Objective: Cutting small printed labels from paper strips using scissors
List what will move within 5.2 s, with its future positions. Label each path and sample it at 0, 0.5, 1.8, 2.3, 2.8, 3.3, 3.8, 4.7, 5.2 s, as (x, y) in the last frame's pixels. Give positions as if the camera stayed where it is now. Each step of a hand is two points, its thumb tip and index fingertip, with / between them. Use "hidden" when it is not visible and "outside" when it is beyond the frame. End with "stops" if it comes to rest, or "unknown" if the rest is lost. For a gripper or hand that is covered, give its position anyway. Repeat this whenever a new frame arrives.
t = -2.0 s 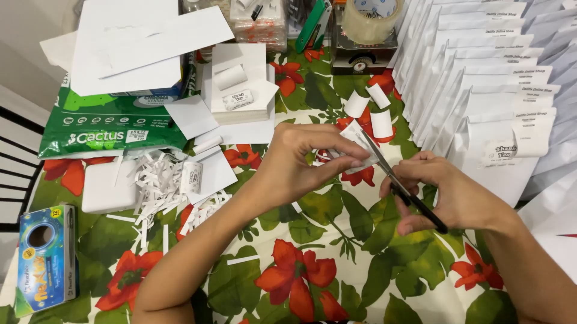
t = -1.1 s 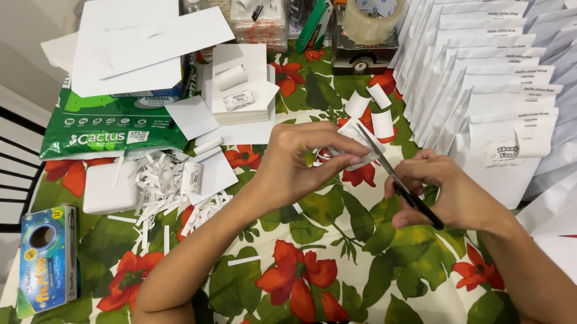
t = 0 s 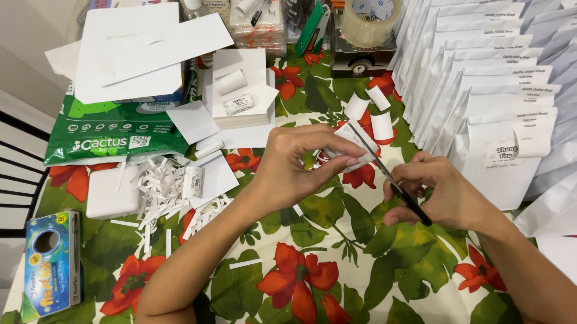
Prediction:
black-handled scissors: (389, 177) (403, 166) (393, 172) (392, 173) (391, 172) (389, 171) (388, 168) (396, 183) (394, 187)
curled white thank-you label: (356, 146) (344, 158) (351, 146) (352, 148) (352, 148) (350, 145) (349, 144) (349, 151) (348, 156)
left hand: (358, 161)/(362, 154) (357, 164)/(358, 159) (355, 144)/(353, 147) (358, 146)/(357, 148) (357, 146)/(356, 148) (354, 144)/(353, 144) (354, 145)/(352, 143) (365, 164)/(369, 160) (363, 166)/(363, 175)
right hand: (384, 226)/(388, 204) (397, 213)/(398, 198) (399, 229)/(370, 189) (391, 227)/(371, 192) (388, 226)/(372, 192) (377, 217)/(381, 194) (375, 211)/(384, 194) (408, 242)/(385, 205) (407, 241)/(386, 206)

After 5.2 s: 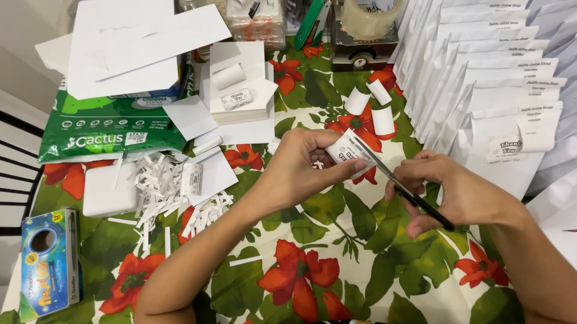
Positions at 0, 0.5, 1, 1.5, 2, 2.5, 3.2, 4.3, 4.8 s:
black-handled scissors: (397, 184) (395, 181) (393, 178) (398, 170) (428, 170) (413, 179) (440, 169) (468, 153) (411, 161)
curled white thank-you label: (351, 153) (349, 151) (348, 150) (344, 150) (289, 145) (285, 155) (273, 153) stops
curled white thank-you label: (357, 101) (357, 101) (357, 101) (357, 101) (357, 101) (357, 101) (357, 101) (357, 79) (356, 136)
left hand: (366, 163)/(366, 173) (364, 160)/(362, 170) (364, 159)/(361, 168) (360, 157)/(342, 172) (290, 147)/(291, 125) (285, 147)/(287, 143) (350, 173)/(352, 163) (355, 83)/(343, 88) (367, 150)/(358, 137)
right hand: (410, 239)/(388, 203) (396, 230)/(394, 203) (390, 224)/(398, 202) (392, 215)/(397, 201) (426, 214)/(427, 198) (439, 211)/(419, 207) (451, 219)/(432, 196) (462, 210)/(444, 180) (410, 214)/(381, 176)

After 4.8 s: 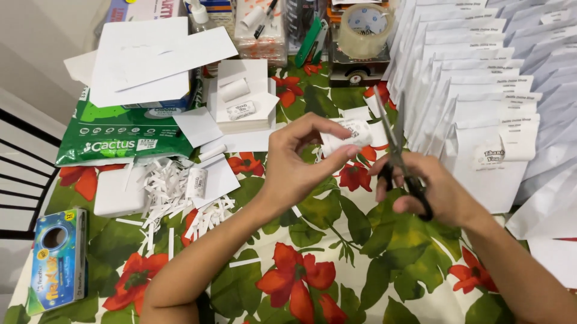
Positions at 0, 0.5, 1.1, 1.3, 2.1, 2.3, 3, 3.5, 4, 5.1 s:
black-handled scissors: (398, 162) (377, 182) (380, 180) (379, 178) (379, 176) (378, 175) (381, 171) (393, 162) (395, 182) (393, 184)
left hand: (356, 148)/(348, 137) (359, 152)/(355, 141) (362, 153)/(356, 143) (363, 154)/(356, 144) (361, 155)/(355, 148) (362, 157)/(353, 147) (361, 158)/(355, 148) (361, 152)/(358, 146) (351, 169)/(357, 168) (354, 171)/(359, 169)
right hand: (397, 209)/(373, 177) (368, 229)/(352, 190) (362, 231)/(361, 187) (361, 229)/(361, 187) (358, 222)/(363, 189) (358, 222)/(364, 190) (357, 219)/(367, 195) (397, 216)/(372, 191) (407, 238)/(380, 204) (405, 239)/(385, 206)

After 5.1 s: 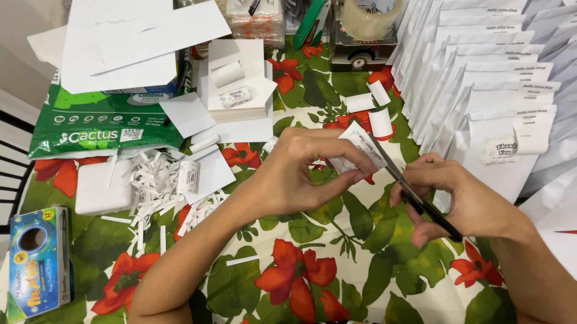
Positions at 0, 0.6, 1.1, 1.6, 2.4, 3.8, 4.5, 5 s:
black-handled scissors: (405, 185) (403, 183) (399, 181) (418, 163) (468, 146) (403, 179) stops
curled white thank-you label: (358, 148) (358, 146) (358, 153) (353, 155) (378, 171) (357, 151) stops
left hand: (367, 175)/(374, 174) (365, 175)/(373, 171) (365, 179)/(374, 179) (366, 171)/(358, 131) (384, 178)/(381, 177) (365, 145)/(364, 151) stops
right hand: (418, 247)/(394, 208) (401, 236)/(402, 212) (401, 242)/(399, 211) (453, 211)/(414, 201) (401, 172)/(417, 150) (399, 228)/(391, 197) (392, 217)/(398, 198) (399, 231)/(395, 198)

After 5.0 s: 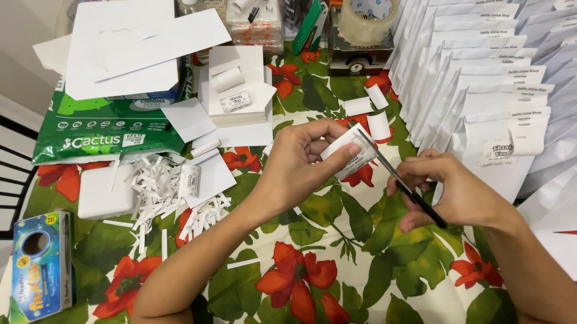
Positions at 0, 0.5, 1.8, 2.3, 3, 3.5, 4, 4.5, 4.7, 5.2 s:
black-handled scissors: (398, 180) (400, 179) (395, 177) (397, 177) (395, 174) (398, 167) (389, 173) stops
curled white thank-you label: (351, 152) (350, 153) (348, 151) (347, 151) (346, 150) (350, 142) stops
left hand: (360, 148)/(358, 153) (359, 148)/(359, 153) (358, 146)/(357, 150) (357, 145)/(356, 152) (355, 144)/(355, 149) (356, 149)/(351, 142) stops
right hand: (396, 231)/(392, 200) (400, 235)/(391, 198) (388, 224)/(392, 196) (390, 226)/(390, 196) (387, 215)/(390, 193) (427, 213)/(385, 198) (395, 231)/(375, 193) (389, 229)/(379, 195) (382, 225)/(381, 197) (378, 216)/(386, 195)

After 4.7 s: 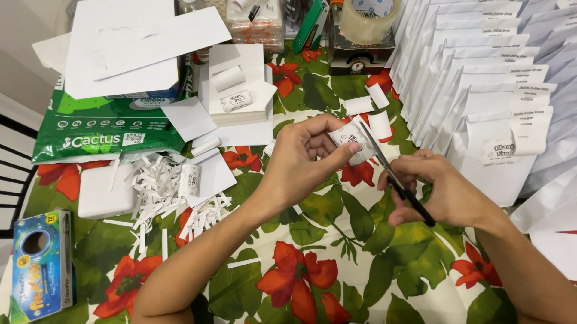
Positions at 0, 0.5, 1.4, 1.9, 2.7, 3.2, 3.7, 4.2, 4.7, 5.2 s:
black-handled scissors: (390, 171) (389, 169) (408, 139) (380, 161) (377, 163) (422, 158) (443, 152) (446, 148) (445, 155) (458, 152)
curled white thank-you label: (353, 141) (353, 140) (301, 134) (265, 154) (273, 153) (278, 153) (278, 153) (280, 153) (293, 167) (293, 161)
left hand: (360, 145)/(355, 144) (358, 144)/(353, 143) (306, 134)/(306, 138) (266, 154)/(260, 150) (314, 155)/(299, 121) (353, 163)/(351, 171) (337, 145)/(361, 128) (258, 148)/(258, 147) (286, 161)/(279, 155) (285, 158)/(291, 143)
right hand: (383, 226)/(382, 197) (379, 217)/(387, 196) (428, 159)/(391, 171) (380, 183)/(373, 190) (401, 178)/(375, 204) (443, 186)/(406, 191) (449, 191)/(426, 183) (447, 190)/(429, 178) (447, 198)/(426, 181) (455, 193)/(435, 178)

